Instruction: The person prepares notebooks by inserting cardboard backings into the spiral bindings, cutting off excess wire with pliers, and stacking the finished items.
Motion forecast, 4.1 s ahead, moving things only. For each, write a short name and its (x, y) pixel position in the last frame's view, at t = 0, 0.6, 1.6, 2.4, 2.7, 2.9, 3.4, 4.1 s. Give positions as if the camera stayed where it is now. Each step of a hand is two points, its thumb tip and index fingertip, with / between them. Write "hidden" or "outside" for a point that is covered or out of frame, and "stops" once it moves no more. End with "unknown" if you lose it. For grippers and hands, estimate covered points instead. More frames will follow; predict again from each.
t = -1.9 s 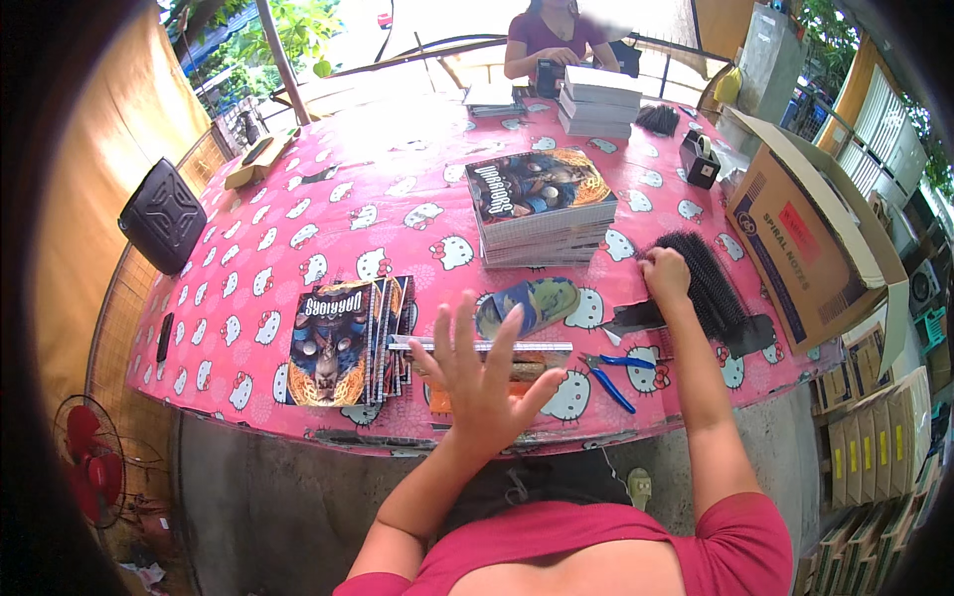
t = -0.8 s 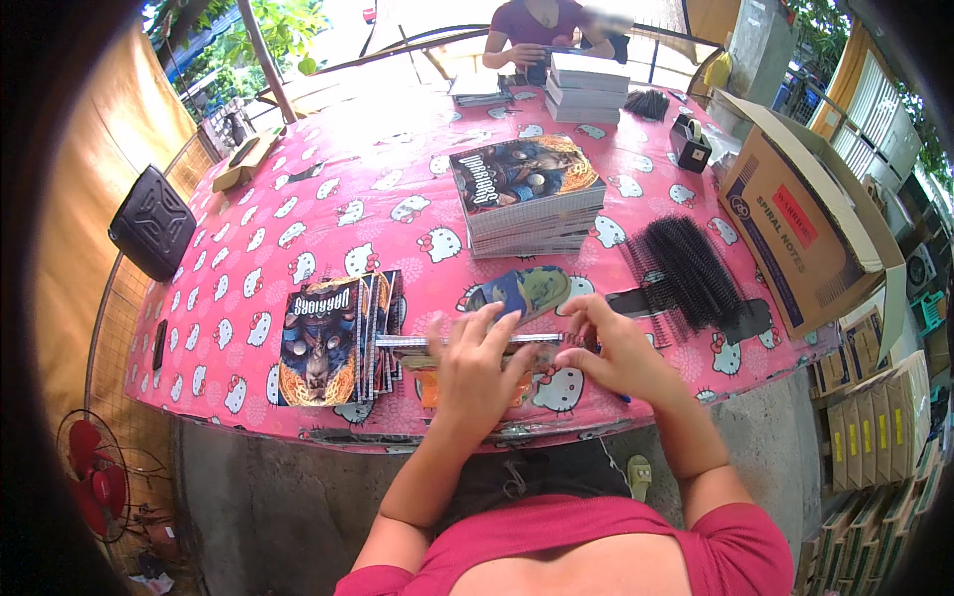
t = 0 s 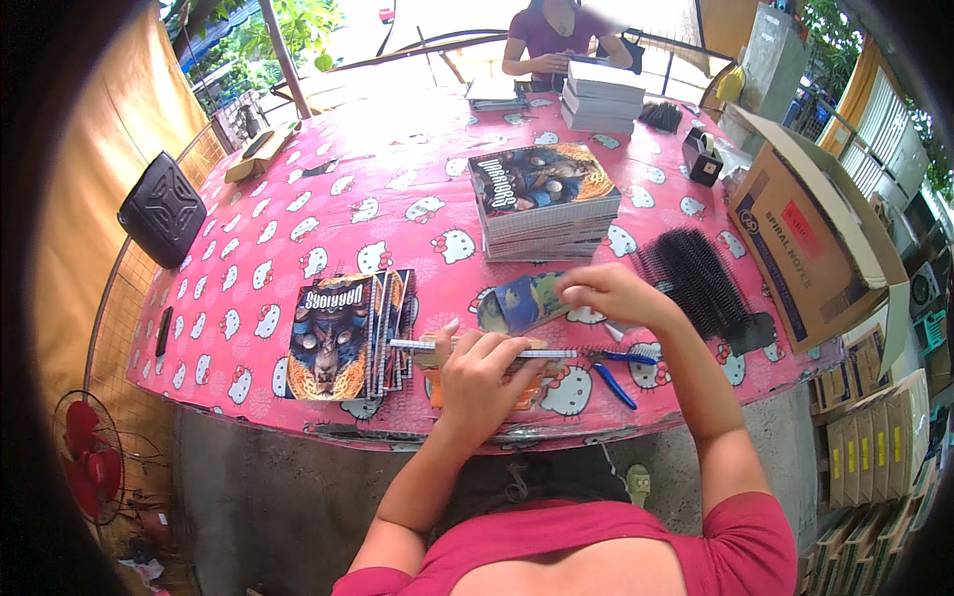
blue and green slipper: (526, 301) (641, 303) (501, 302) (488, 287) (520, 284) stops
blue-handled pliers: (614, 371) (614, 371) (614, 371) (603, 365) (599, 363) (610, 374) (561, 440) (605, 373)
Warriors notebook: (483, 352) (481, 350) (490, 347) (490, 340) (439, 336) (444, 335) (473, 349) (327, 334)
black spiral coil: (614, 356) (605, 348) (548, 342) (497, 333) (431, 329) (506, 324) (534, 347) (364, 333)
left hand: (540, 360)/(528, 342) (539, 356)/(517, 338) (459, 342)/(417, 311) (422, 343)/(410, 321) (395, 331)/(368, 322) (490, 407)/(497, 394) (524, 407)/(524, 397) (273, 364)/(266, 377)
right hand: (561, 319)/(558, 300) (596, 327)/(594, 300) (526, 316)/(510, 290) (520, 308)/(513, 273) (592, 368)/(601, 327) (603, 390)/(612, 359) (567, 430)/(552, 422) (575, 268)/(583, 256)

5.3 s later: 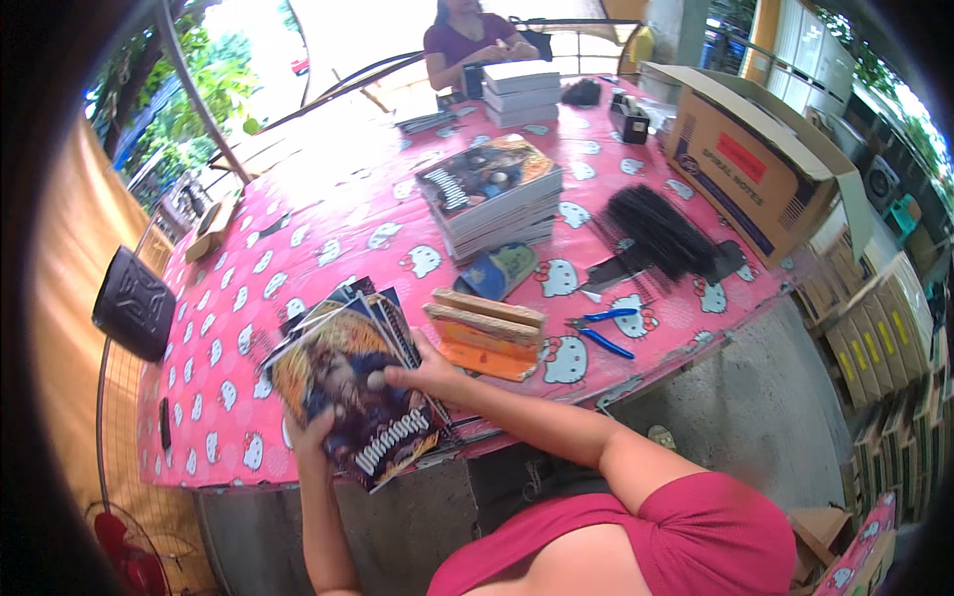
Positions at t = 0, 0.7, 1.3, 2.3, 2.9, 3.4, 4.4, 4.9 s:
stack of spiral-bound Warriors notebooks: (358, 387) (648, 317) (665, 333) (653, 323) (639, 343) (626, 351) (322, 365) (336, 381)
Warriors notebook: (350, 395) (637, 321) (651, 370) (638, 364) hidden hidden (318, 364) (330, 375)
left hand: (329, 411)/(309, 374) (626, 297)/(599, 277) (618, 380)/(601, 302) (629, 317)/(591, 252) (610, 380)/(599, 263) (607, 394)/(590, 289) (303, 355)/(309, 355) (318, 359)/(325, 377)
right hand: (385, 375)/(396, 331) (675, 311)/(682, 287) (657, 410)/(712, 331) (643, 404)/(701, 340) (619, 418)/(666, 351) (618, 410)/(637, 366) (331, 361)/(354, 337) (397, 378)/(391, 309)

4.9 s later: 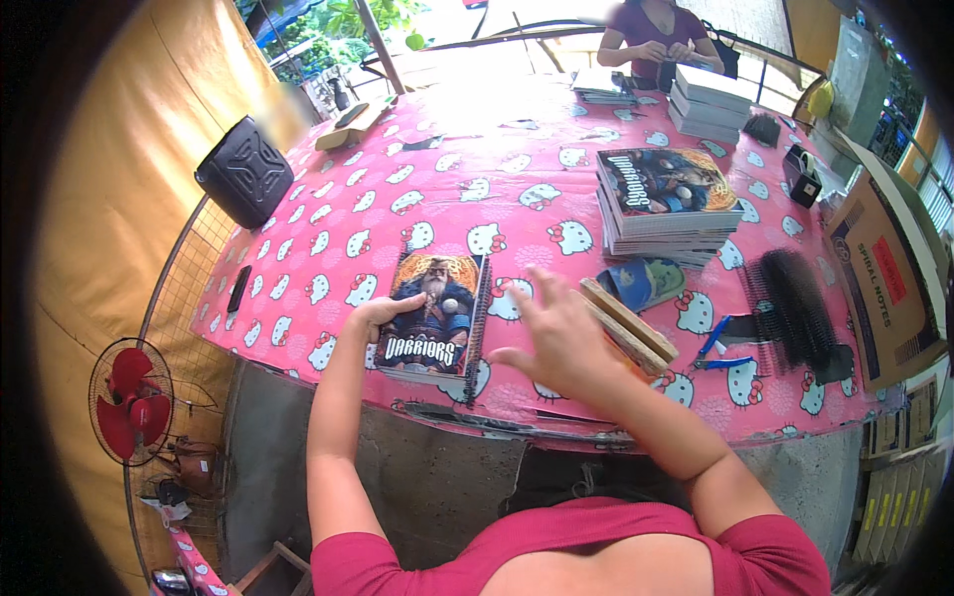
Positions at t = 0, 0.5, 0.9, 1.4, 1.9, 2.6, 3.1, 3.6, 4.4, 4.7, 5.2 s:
blue and green slipper: (641, 283) (641, 283) (641, 283) (641, 283) (641, 283) (641, 283) (641, 283) (641, 283) (641, 283) (636, 286) (702, 339)
orange and brown wooden notebook holder: (626, 334) (618, 381) (678, 393) stops
Warriors notebook: (666, 180) (666, 180) (663, 205) (670, 328) (668, 363) (634, 358) (624, 350) (624, 349) (621, 356) stops
black spiral coil: hidden hidden hidden hidden hidden hidden (750, 349) (750, 375) (733, 387) (742, 380) (722, 380)
left hand: (426, 295)/(424, 312) (572, 382)/(559, 296) (602, 284)/(594, 265) (615, 336)/(615, 308) (609, 364)/(602, 342) (618, 364)/(581, 306) (686, 375)/(692, 350) (687, 374)/(688, 358) (680, 376)/(685, 345) (677, 381)/(682, 345) (667, 380)/(654, 360)
right hand: (505, 349)/(526, 280) (627, 368)/(622, 323) (661, 247)/(651, 233) (708, 343)/(712, 330) (703, 358)/(706, 349) (735, 289)/(749, 283) (731, 351)/(731, 330) (715, 379)/(717, 364) (696, 373)/(701, 368) (666, 302)/(664, 283) (712, 345)/(711, 310)

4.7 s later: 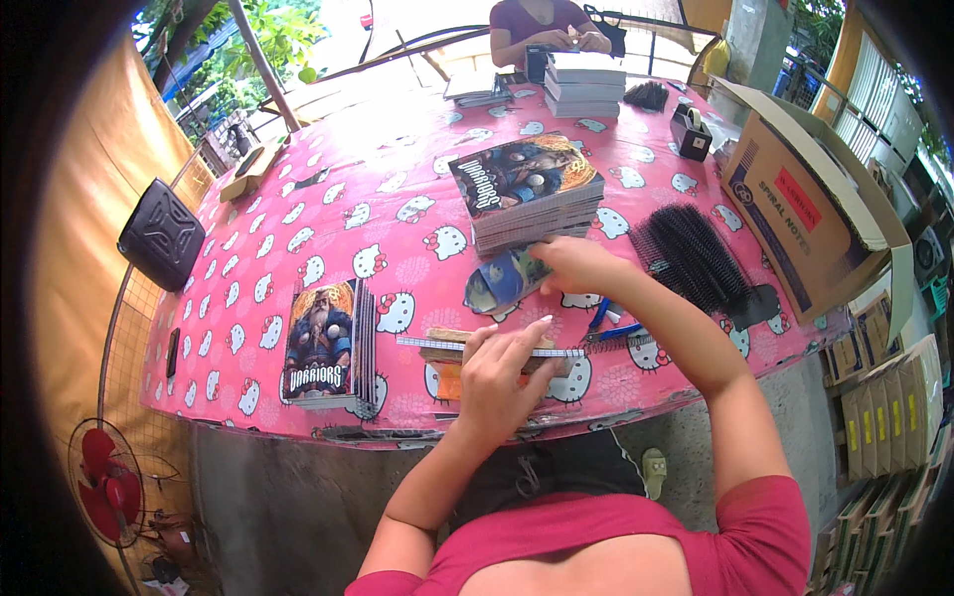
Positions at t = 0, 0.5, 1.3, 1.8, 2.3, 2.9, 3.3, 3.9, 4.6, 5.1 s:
blue and green slipper: (510, 277) (582, 314) (567, 282) (501, 291) (508, 296) stops
blue-handled pliers: (608, 326) (608, 326) (608, 326) (608, 326) (608, 326) (576, 367) (523, 420) (610, 322) (618, 332) (618, 332)
Warriors notebook: (489, 350) (484, 351) (498, 348) (487, 343) (486, 340) (435, 339) (441, 344) (263, 325) (333, 341) (321, 338)
black spiral coil: (623, 346) (607, 349) (577, 341) (525, 339) (488, 337) (487, 332) (495, 334) (246, 310) (363, 341) hidden
left hand: (552, 360)/(544, 325) (542, 362)/(520, 345) (475, 348)/(451, 330) (445, 340)/(415, 309) (425, 328)/(413, 312) (504, 387)/(492, 379) (497, 389)/(493, 386) (180, 297)/(179, 298) (359, 284)/(362, 273) (412, 264)/(387, 225)
right hand: (543, 285)/(538, 268) (596, 317)/(588, 283) (546, 316)/(530, 283) (513, 313)/(489, 277) (554, 322)/(539, 277) (580, 378)/(582, 344) (537, 414)/(526, 410) (614, 330)/(629, 306) (588, 144)/(597, 156) (594, 166)/(606, 157)

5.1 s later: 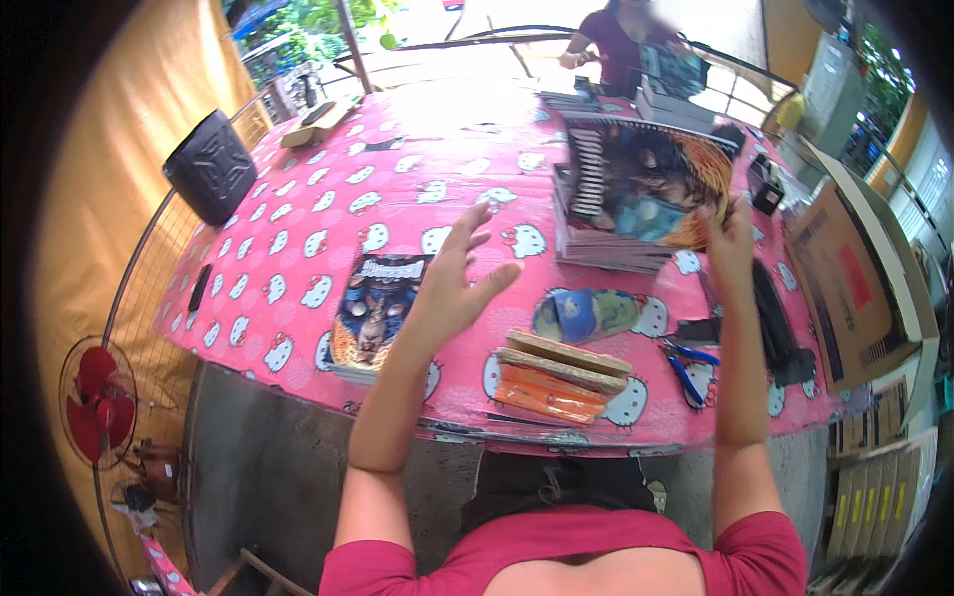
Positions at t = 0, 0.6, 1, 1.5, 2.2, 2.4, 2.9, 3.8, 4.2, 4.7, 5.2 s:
blue and green slipper: (587, 314) (587, 314) (587, 314) (587, 314) (587, 314) (587, 314) (587, 314) (720, 338) (694, 309) (662, 313) (593, 294)
Warriors notebook: (648, 182) (574, 356) (576, 354) (575, 350) (574, 352) (573, 353) (570, 351) (569, 354) (570, 353) (582, 357) (573, 344)
black spiral coil: hidden hidden hidden (730, 296) (692, 370) (695, 375) (692, 382) (680, 390) (666, 376) (645, 359) (609, 339)
left hand: (517, 259)/(493, 211) (522, 352)/(488, 294) (553, 363)/(491, 293) (637, 368)/(634, 327) (639, 368)/(630, 360) (638, 367)/(630, 359) (630, 372)/(623, 359) (625, 375)/(610, 361) (590, 362)/(573, 336) (569, 357)/(547, 333) (519, 334)/(492, 298)
right hand: (699, 204)/(708, 197) (599, 417)/(631, 366) (708, 288)/(719, 289) (717, 291)/(721, 288) (666, 372)/(675, 356) (661, 377)/(666, 365) (655, 372)/(664, 359) (680, 350)/(678, 319) (662, 348)/(658, 315) (624, 342)/(621, 308) (588, 326)/(580, 286)

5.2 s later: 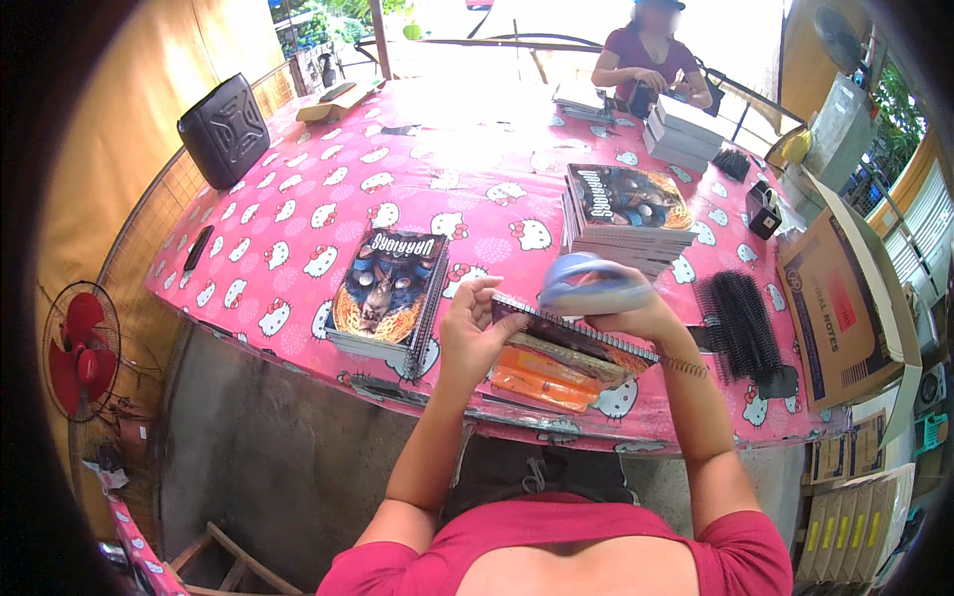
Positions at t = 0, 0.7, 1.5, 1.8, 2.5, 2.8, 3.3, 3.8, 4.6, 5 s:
blue and green slipper: (595, 286) (585, 306) stops
blue-handled pliers: (682, 361) (665, 360) (598, 430) (677, 357) (682, 367) stops
Warriors notebook: (572, 331) (552, 311) (535, 326) (479, 278) (384, 283) (395, 280) stops
Warriors notebook: (629, 198) (629, 198) (629, 198) (629, 198) (629, 198) (633, 200) (626, 310) (571, 344) (579, 338) (584, 339)
black spiral coil: (604, 334) (569, 301) (591, 338) (466, 239) (425, 295) (435, 292) stops
black spiral coil: hidden hidden hidden hidden hidden hidden hidden hidden (697, 304) (690, 365)
left hand: (522, 317)/(500, 280) (509, 283)/(482, 268) (575, 389)/(576, 382) (417, 275)/(396, 303) (321, 299)/(319, 299) (352, 275)/(329, 263) (550, 304)/(546, 282) (530, 319)/(486, 265) (631, 362)/(631, 312) (638, 362)/(632, 353)
right hand: (587, 316)/(583, 277) (660, 382)/(680, 346) (610, 423)/(587, 421) (663, 366)/(672, 345) (701, 203)/(711, 206) (687, 209)/(698, 211) (648, 367)/(653, 346) (601, 395)/(619, 363) (700, 310)/(687, 288) (664, 368)/(670, 352)

